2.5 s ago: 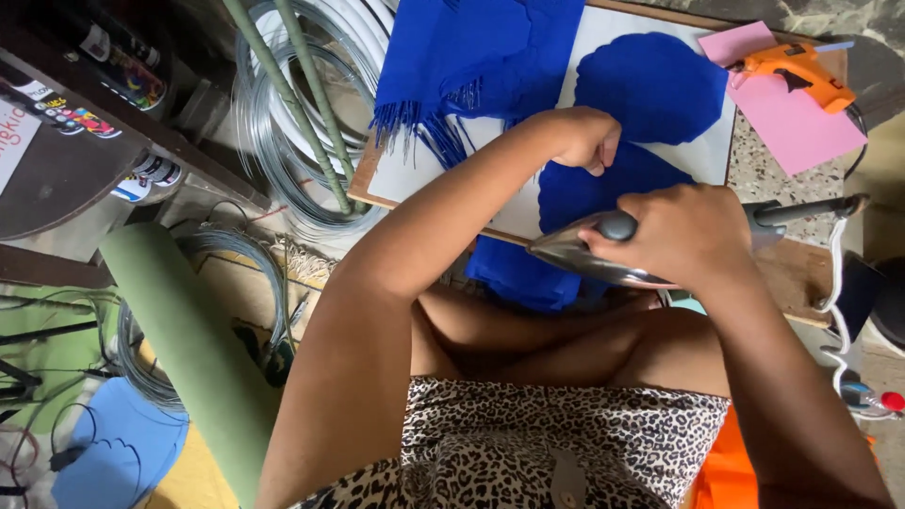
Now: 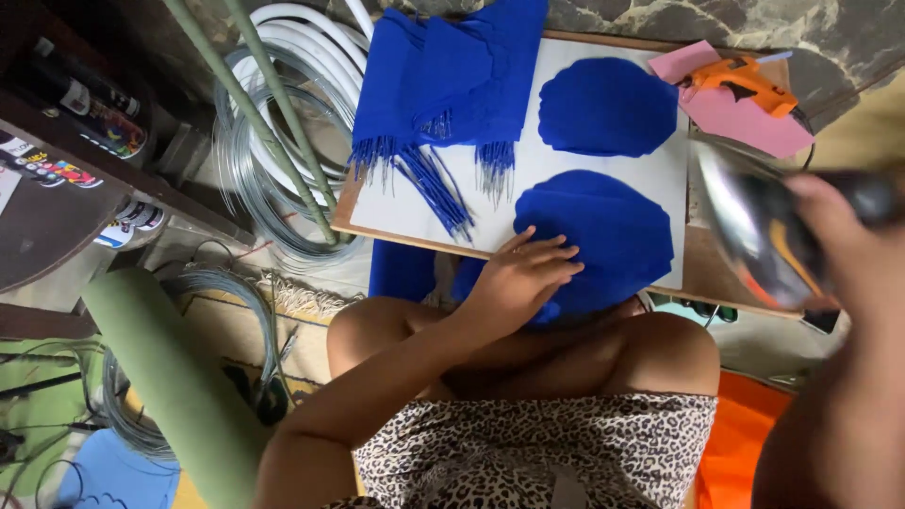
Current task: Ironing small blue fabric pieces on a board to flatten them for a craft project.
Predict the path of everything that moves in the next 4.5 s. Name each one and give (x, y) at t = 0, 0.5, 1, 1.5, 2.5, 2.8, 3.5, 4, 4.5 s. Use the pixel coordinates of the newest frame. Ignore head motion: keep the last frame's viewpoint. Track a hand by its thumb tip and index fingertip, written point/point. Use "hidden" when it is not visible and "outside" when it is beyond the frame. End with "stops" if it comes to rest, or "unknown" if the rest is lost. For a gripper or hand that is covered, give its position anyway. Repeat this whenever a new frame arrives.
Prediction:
steel clothes iron with grey handle: (771, 233) (638, 224) (619, 235) (625, 215) (609, 222) (607, 219) (609, 214) (612, 208) (610, 203)
left hand: (568, 281)/(577, 269) (569, 311)/(575, 291) (555, 303)/(564, 294) (557, 302)/(567, 294) (565, 302)/(573, 300) (570, 301)/(573, 301) (571, 301)/(576, 299) stops
right hand: (777, 177)/(829, 185) (575, 178)/(647, 177) (556, 207)/(625, 190) (566, 178)/(637, 173) (555, 197)/(607, 181) (553, 194)/(601, 176) (556, 175)/(618, 179) (557, 167)/(623, 175) (559, 160)/(615, 164)

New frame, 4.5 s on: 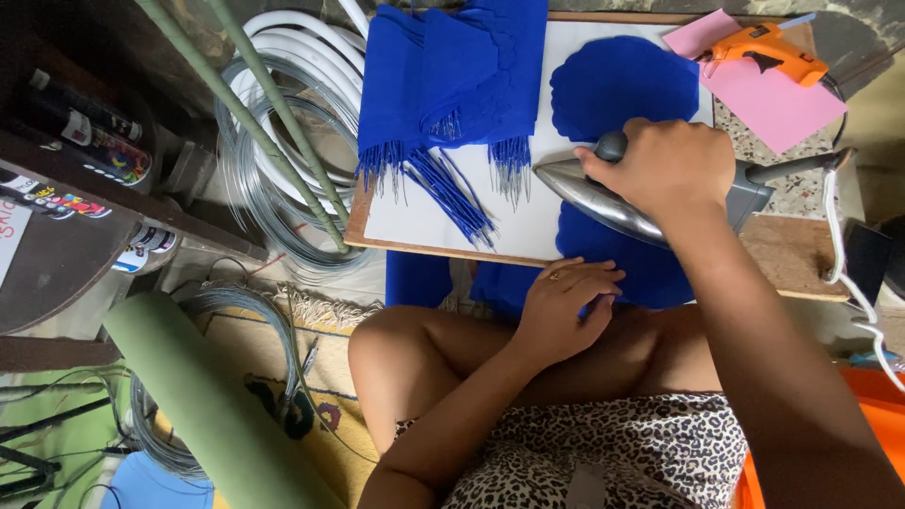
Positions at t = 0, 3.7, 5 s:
blue scalloped fabric petal: (625, 250) (674, 117) (627, 97)
left hand: (610, 295)/(615, 294) (697, 54)/(709, 40) (647, 166)/(650, 137)

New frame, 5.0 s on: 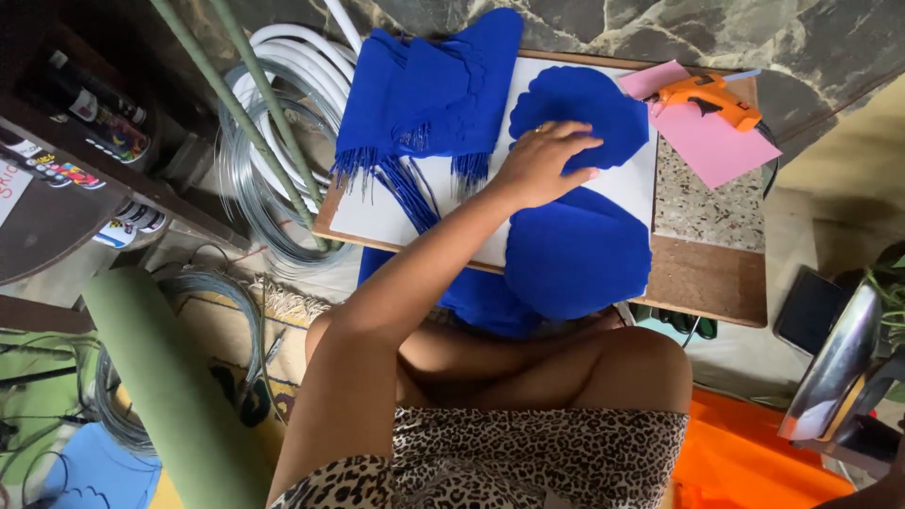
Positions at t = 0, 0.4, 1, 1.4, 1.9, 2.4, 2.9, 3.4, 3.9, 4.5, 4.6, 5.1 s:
steel clothes iron with grey handle: hidden hidden (792, 298) (662, 213) (603, 222) (591, 232) (592, 223) (592, 218) (589, 208) (587, 205) (587, 205) (594, 203)
left hand: (592, 176)/(597, 151) (572, 171)/(574, 154) (548, 305)/(563, 278) (539, 306)/(550, 288) (523, 301)/(527, 295) (512, 311)/(536, 290) (518, 308)/(533, 292) (520, 308)/(533, 293) (523, 306)/(536, 292) stops

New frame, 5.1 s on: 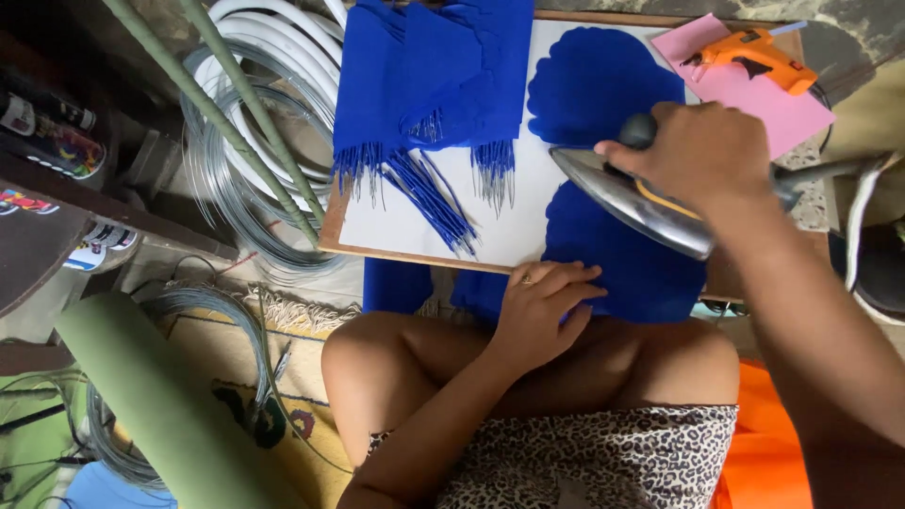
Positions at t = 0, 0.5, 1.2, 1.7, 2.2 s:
steel clothes iron with grey handle: (651, 191) (721, 204) (680, 233) (750, 213) (675, 233)
right hand: (604, 148)/(677, 138) (681, 158)/(748, 154) (635, 195)/(721, 186) (711, 161)/(799, 167) (625, 194)/(699, 187)

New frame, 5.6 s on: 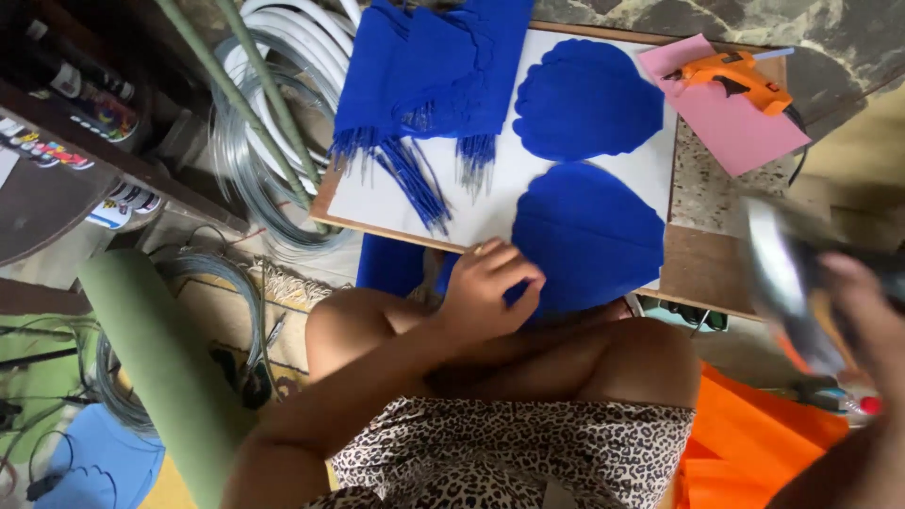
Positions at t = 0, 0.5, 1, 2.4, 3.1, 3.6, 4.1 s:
steel clothes iron with grey handle: (806, 290) (592, 231) (590, 236) (596, 228) (600, 220) (600, 221) (608, 212)
left hand: (535, 279)/(538, 282) (502, 315)/(508, 309) (522, 289)/(532, 270) (527, 282)/(534, 262) unknown
right hand: (809, 273)/(808, 244) (540, 205)/(606, 192) (542, 208)/(607, 193) (550, 185)/(616, 179) (555, 180)/(624, 174) (554, 183)/(623, 178) (562, 179)/(627, 171)

